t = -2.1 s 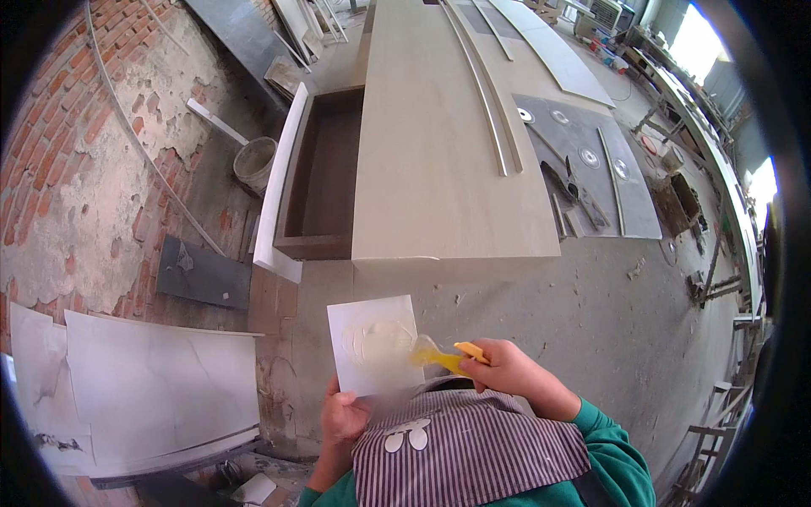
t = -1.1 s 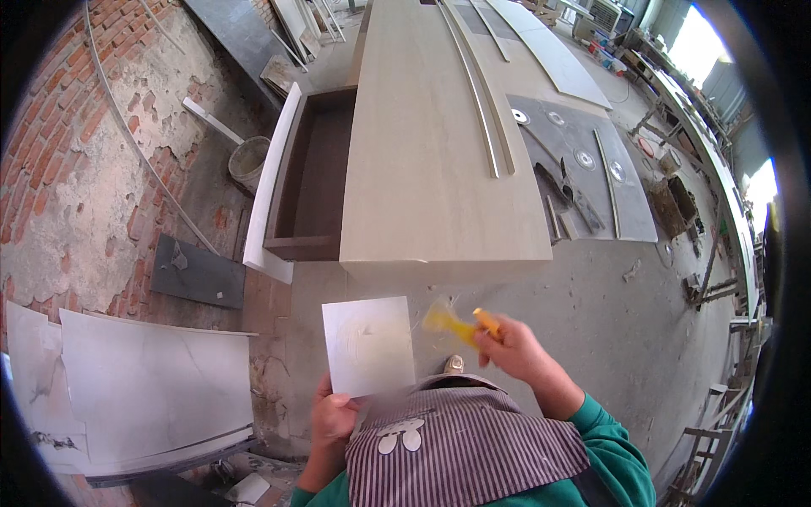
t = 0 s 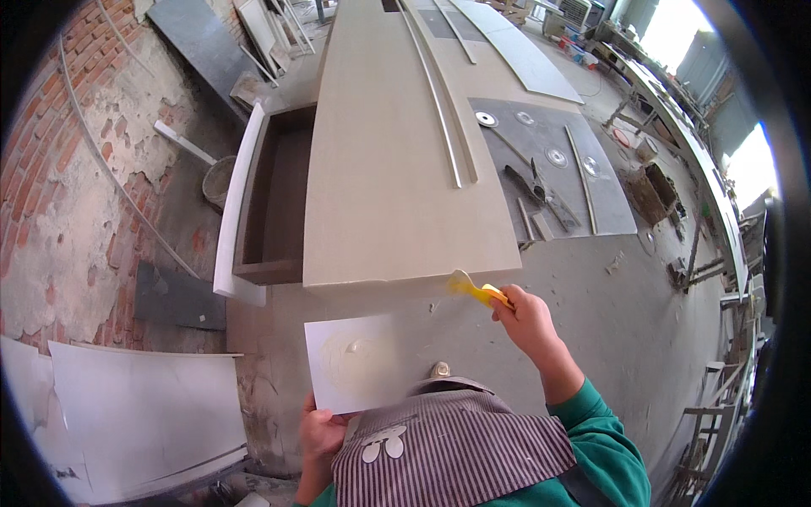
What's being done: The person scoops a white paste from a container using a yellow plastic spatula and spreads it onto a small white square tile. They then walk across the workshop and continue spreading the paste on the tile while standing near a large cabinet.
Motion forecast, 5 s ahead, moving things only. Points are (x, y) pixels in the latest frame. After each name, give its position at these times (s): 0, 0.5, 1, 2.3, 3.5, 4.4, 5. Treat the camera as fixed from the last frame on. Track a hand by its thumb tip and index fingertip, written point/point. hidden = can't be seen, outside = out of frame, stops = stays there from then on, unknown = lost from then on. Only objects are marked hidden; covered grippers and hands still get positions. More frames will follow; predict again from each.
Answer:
white square tile: (354, 364) (355, 361) (360, 364) (290, 394) (289, 393) (305, 386) (315, 383)
yellow plastic spatula: (478, 293) (487, 283) (515, 293) (330, 399) (329, 401) (348, 398) (361, 397)
orange utility knife: (497, 295) (507, 282) (534, 292) (354, 287) (356, 279) (438, 273) (488, 268)
left hand: (328, 412)/(329, 378) (329, 412)/(329, 371) (332, 413)/(333, 372) (269, 439)/(277, 403) (267, 434)/(277, 403) (275, 429)/(288, 395) (285, 427)/(295, 392)
right hand: (493, 302)/(498, 299) (503, 293)/(505, 289) (529, 297)/(528, 299) (372, 293)/(376, 285) (380, 288)/(369, 283) (464, 283)/(449, 277) (516, 278)/(502, 274)

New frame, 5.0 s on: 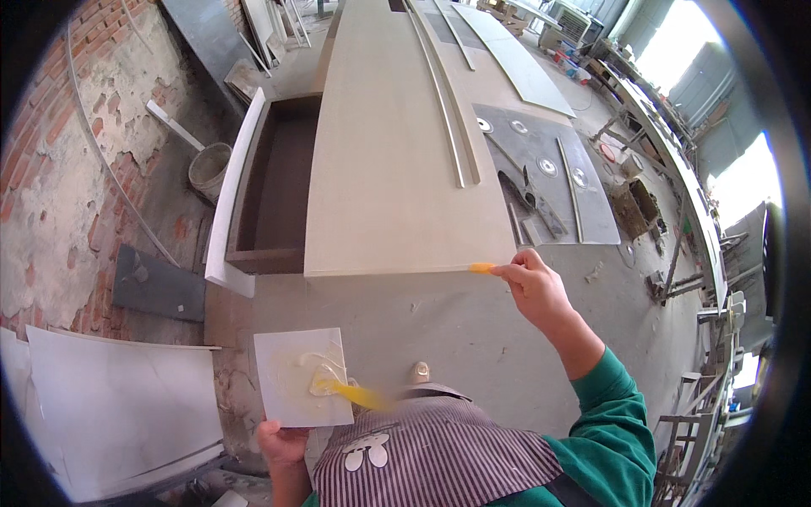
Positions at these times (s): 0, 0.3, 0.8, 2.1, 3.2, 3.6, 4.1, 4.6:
white square tile: (304, 378) (305, 380) (317, 383) (607, 312) (663, 242) (658, 211) (645, 160) (609, 104)
yellow plastic spatula: (351, 393) (353, 394) (370, 394) (600, 356) (677, 269) (667, 232) (653, 168) (618, 115)
orange utility knife: (484, 267) (499, 267) (513, 265) (629, 374) (685, 282) (676, 239) (660, 169) (625, 114)
left hand: (273, 423)/(282, 387) (276, 427)/(283, 388) (294, 437)/(294, 392) (579, 314)/(585, 301) (659, 244)/(657, 235) (657, 220)/(652, 208) (641, 156)/(637, 155) (606, 102)/(601, 99)
right hand: (511, 278)/(497, 273) (524, 276)/(511, 273) (536, 272)/(526, 269) (611, 365)/(611, 364) (681, 274)/(675, 270) (671, 235)/(665, 231) (656, 169)/(651, 167) (622, 115)/(617, 115)

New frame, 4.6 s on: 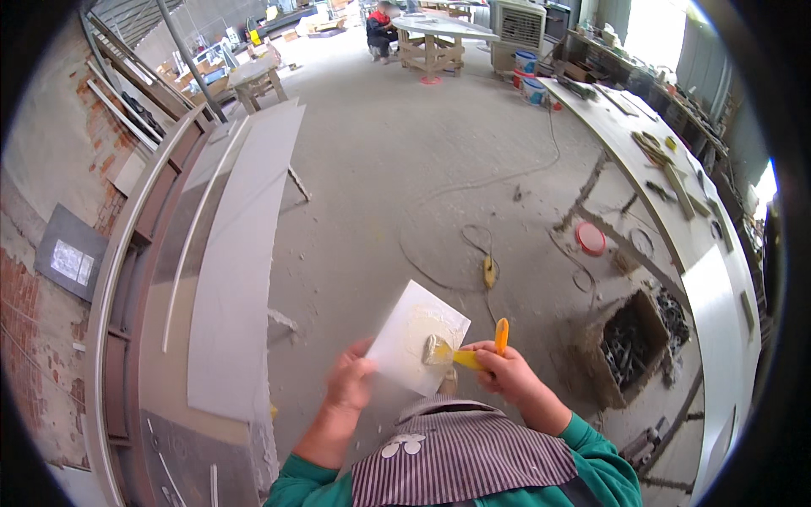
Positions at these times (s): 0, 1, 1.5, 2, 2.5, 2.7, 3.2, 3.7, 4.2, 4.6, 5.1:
white square tile: (418, 340) (351, 127) (347, 100) (323, 78) (288, 78) (273, 82) (232, 100) (215, 111) (214, 110) (210, 116) (210, 117)
yellow plastic spatula: (461, 357) (364, 115) (359, 82) (344, 58) (302, 62) (284, 64) (242, 81) (208, 103) (183, 127) (177, 138) (178, 139)
orange utility knife: (502, 336) (377, 117) (367, 80) (354, 49) (309, 55) (286, 58) (243, 75) (207, 99) (181, 124) (175, 134) (175, 135)
left hand: (372, 364)/(386, 335) (327, 137)/(335, 135) (331, 107)/(333, 108) (314, 83)/(317, 85) (284, 81)/(284, 84) (272, 82)/(269, 88) (236, 96)/(229, 105) (218, 101)/(212, 114) stops
right hand: (477, 353)/(461, 354) (374, 121)/(364, 112) (366, 80)/(361, 82) (348, 52)/(343, 60) (306, 56)/(302, 65) (286, 60)/(281, 67) (244, 77)/(240, 83) (210, 99)/(209, 105) (185, 124)/(183, 128) (178, 134)/(177, 139) (178, 135)/(178, 141)

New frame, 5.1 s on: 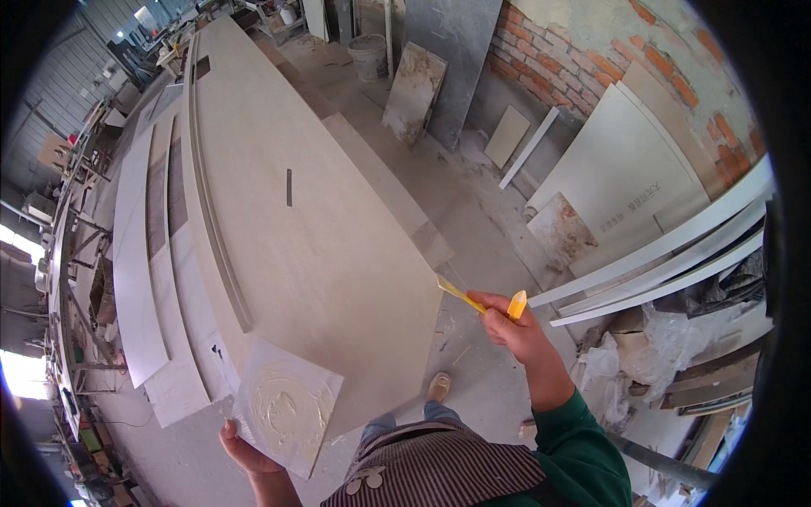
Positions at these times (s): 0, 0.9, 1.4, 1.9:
white square tile: (286, 404) (215, 413) (201, 411) (199, 411)
yellow plastic spatula: (468, 299) (448, 338) (443, 369) (440, 390)
orange utility knife: (517, 305) (484, 366) (477, 398) (471, 417)
left hand: (225, 420)/(250, 390) (181, 436)/(192, 407) (172, 436)/(181, 407) (168, 438)/(179, 409)
right hand: (486, 313)/(469, 297) (451, 366)/(452, 338) (444, 395)/(448, 367) (445, 414)/(447, 388)

